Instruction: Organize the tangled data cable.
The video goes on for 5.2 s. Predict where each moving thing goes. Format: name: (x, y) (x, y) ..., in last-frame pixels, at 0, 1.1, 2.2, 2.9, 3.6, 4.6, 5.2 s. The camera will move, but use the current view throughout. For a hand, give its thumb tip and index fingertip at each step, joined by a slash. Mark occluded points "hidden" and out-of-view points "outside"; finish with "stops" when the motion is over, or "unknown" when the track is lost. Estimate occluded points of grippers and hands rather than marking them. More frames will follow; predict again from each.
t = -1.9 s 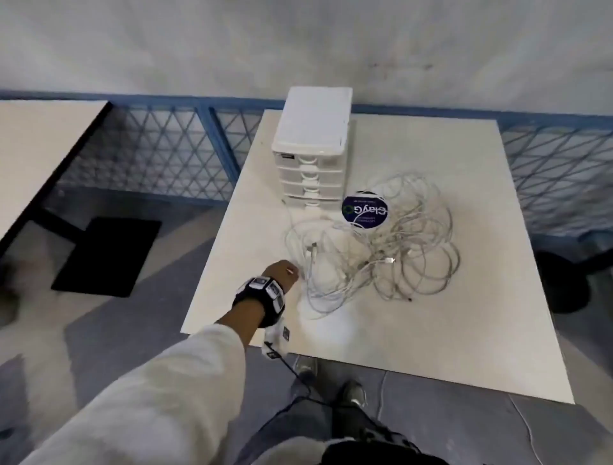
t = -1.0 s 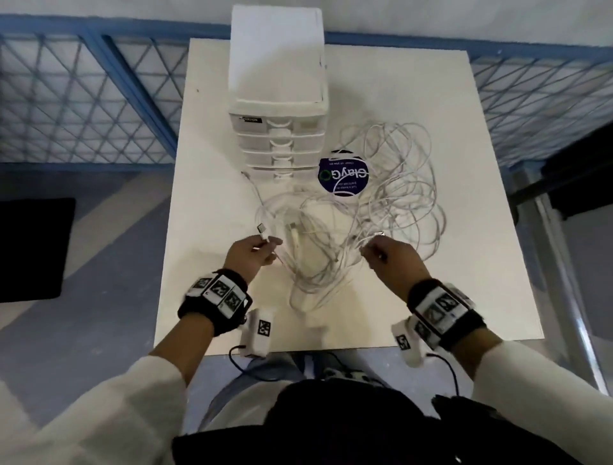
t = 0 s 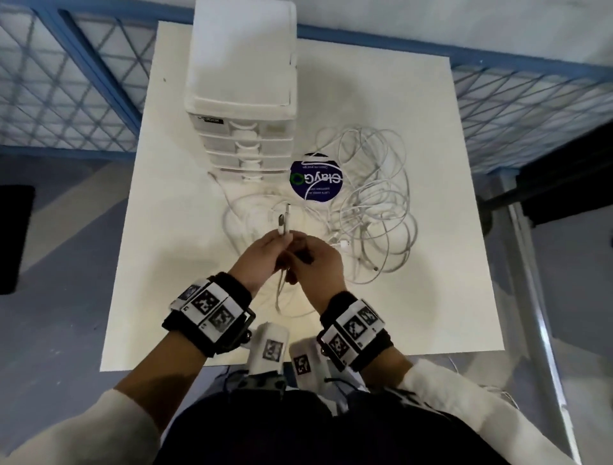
bunch of white data cables: (340, 211) (345, 216) (336, 218) (352, 207) (368, 206) (352, 219) (300, 197)
left hand: (290, 232)/(307, 240) (261, 210)/(279, 218) (243, 247)/(254, 259) (305, 185)/(319, 192) (343, 185)/(342, 217) (172, 108)/(201, 131) (221, 119)/(240, 115)
right hand: (285, 257)/(281, 251) (333, 222)/(324, 226) (312, 253)/(324, 259) (333, 191)/(327, 195) (332, 203)/(320, 218) (340, 234)/(355, 252) (311, 230)/(314, 226)

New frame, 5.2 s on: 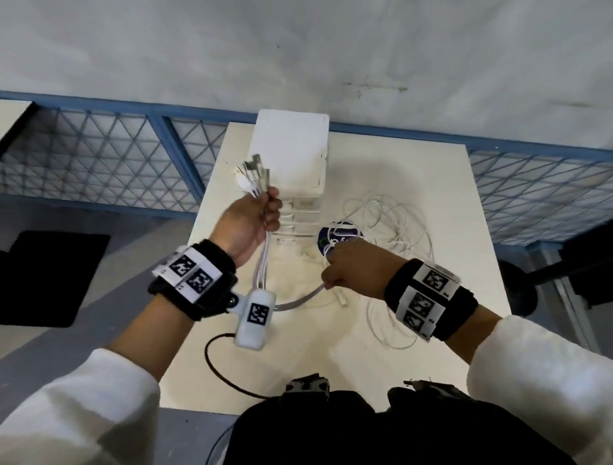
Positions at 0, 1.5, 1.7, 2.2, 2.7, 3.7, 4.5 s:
bunch of white data cables: (321, 259) (316, 246) (326, 253) (322, 245) (299, 243) (308, 246) (295, 245)
left hand: (265, 198)/(279, 197) (276, 217)/(283, 232) (303, 219)/(320, 232) (310, 204)/(337, 225) (270, 192)/(284, 220) (307, 206)/(320, 229) (308, 237)/(304, 230)
right hand: (329, 287)/(332, 284) (349, 211)/(353, 226) (326, 221)/(329, 240) (320, 238)/(304, 219) (330, 241)/(322, 237) (304, 266)/(303, 229) (353, 210)/(343, 201)

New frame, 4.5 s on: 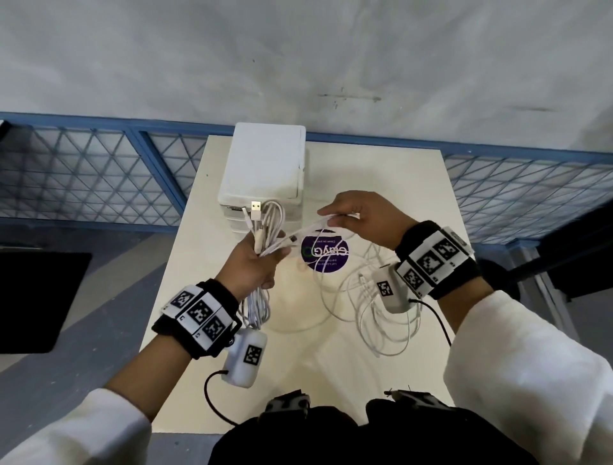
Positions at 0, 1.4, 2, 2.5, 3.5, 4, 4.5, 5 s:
bunch of white data cables: (273, 257) (213, 236) (263, 255) (285, 264) (278, 266) (278, 260) (215, 237) (258, 250)
left hand: (287, 249)/(281, 242) (179, 194)/(199, 221) (261, 222)/(272, 245) (291, 244)/(297, 262) (278, 232)/(293, 243) (276, 226)/(288, 248) (191, 201)/(208, 225) (253, 219)/(261, 243)
right hand: (329, 220)/(319, 212) (335, 247)/(319, 243) (277, 300)/(278, 272) (275, 300)/(290, 244) (286, 237)/(276, 214) (285, 249)/(288, 245) (342, 255)/(332, 255) (287, 278)/(286, 267)

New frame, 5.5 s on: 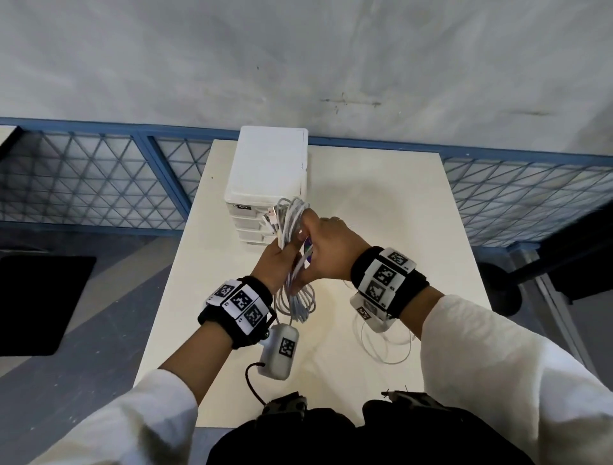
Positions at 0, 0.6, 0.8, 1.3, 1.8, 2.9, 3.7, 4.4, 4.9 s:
bunch of white data cables: (294, 259) (267, 255) (260, 254) (240, 246) (244, 243) (259, 229) (273, 234) (272, 228) (222, 216)
left hand: (303, 231)/(305, 254) (279, 239)/(280, 254) (268, 235)/(267, 252) (239, 223)/(246, 234) (246, 219)/(252, 227) (269, 207)/(273, 220) (279, 202)/(293, 226) (267, 200)/(283, 216) (215, 185)/(223, 205)
right hand: (292, 293)/(304, 236) (326, 212)/(324, 216) (326, 207)/(326, 211) (330, 202)/(320, 194) (316, 230)/(312, 233) (290, 250)/(282, 203) (286, 232)/(280, 235) (301, 226)/(302, 221) (339, 260)/(334, 262)

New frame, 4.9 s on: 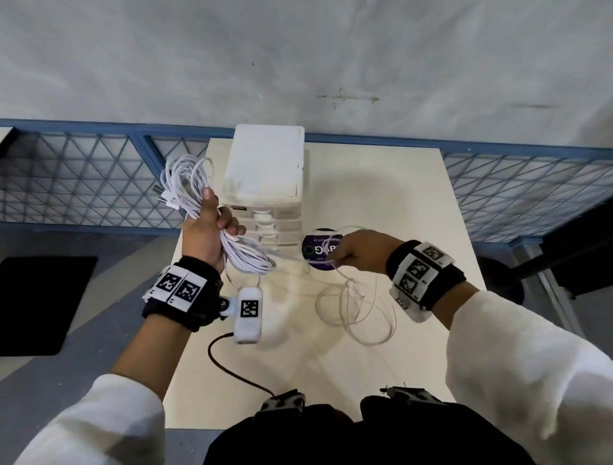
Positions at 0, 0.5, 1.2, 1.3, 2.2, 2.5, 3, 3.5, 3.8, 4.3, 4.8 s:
bunch of white data cables: (216, 219) (266, 226) (267, 244) (262, 244) (237, 215) (240, 220) (273, 251) (265, 244) (272, 243) (244, 231) (227, 225)
left hand: (207, 187)/(215, 208) (269, 204)/(277, 214) (280, 213)/(277, 235) (280, 220)/(268, 240) (246, 178)/(248, 203) (250, 184)/(250, 210) (260, 208)/(289, 239) (270, 219)/(273, 232) (280, 212)/(291, 227) (237, 199)/(250, 214) (224, 194)/(229, 215)
right hand: (336, 262)/(331, 263) (279, 258)/(283, 230) (304, 211)/(320, 226) (304, 218)/(315, 220) (304, 275)/(314, 197) (298, 243)/(295, 244) (276, 179)/(270, 176) (296, 196)/(285, 182) (278, 239)/(269, 190) (306, 235)/(291, 218) (335, 282)/(326, 284)

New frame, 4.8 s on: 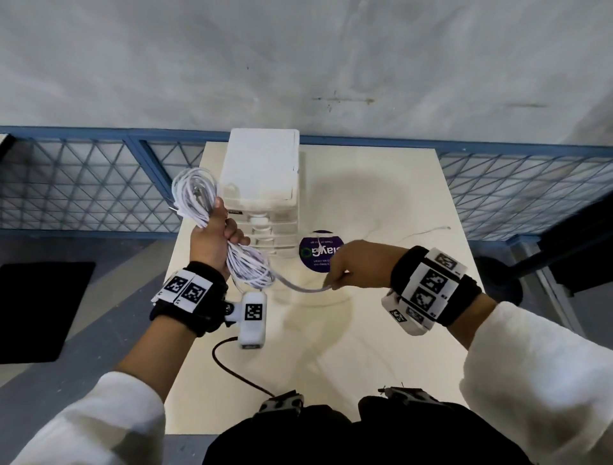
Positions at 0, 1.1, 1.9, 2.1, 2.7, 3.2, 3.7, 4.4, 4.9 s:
bunch of white data cables: (222, 230) (255, 247) (264, 245) (267, 248) (253, 243) (223, 233) (253, 238) (284, 254) (317, 268)
left hand: (219, 198)/(224, 220) (273, 237)/(261, 233) (262, 203)/(282, 222) (272, 211)/(285, 228) (243, 207)/(256, 231) (223, 201)/(225, 220) (259, 212)/(260, 221) (298, 237)/(288, 234) (321, 262)/(317, 251)
right hand: (331, 285)/(322, 287) (302, 231)/(303, 211) (271, 228)/(259, 231) (276, 239)/(269, 236) (321, 248)/(298, 241) (323, 264)/(305, 262) (303, 226)/(299, 221) (293, 251)/(292, 250) (301, 251)/(293, 256)

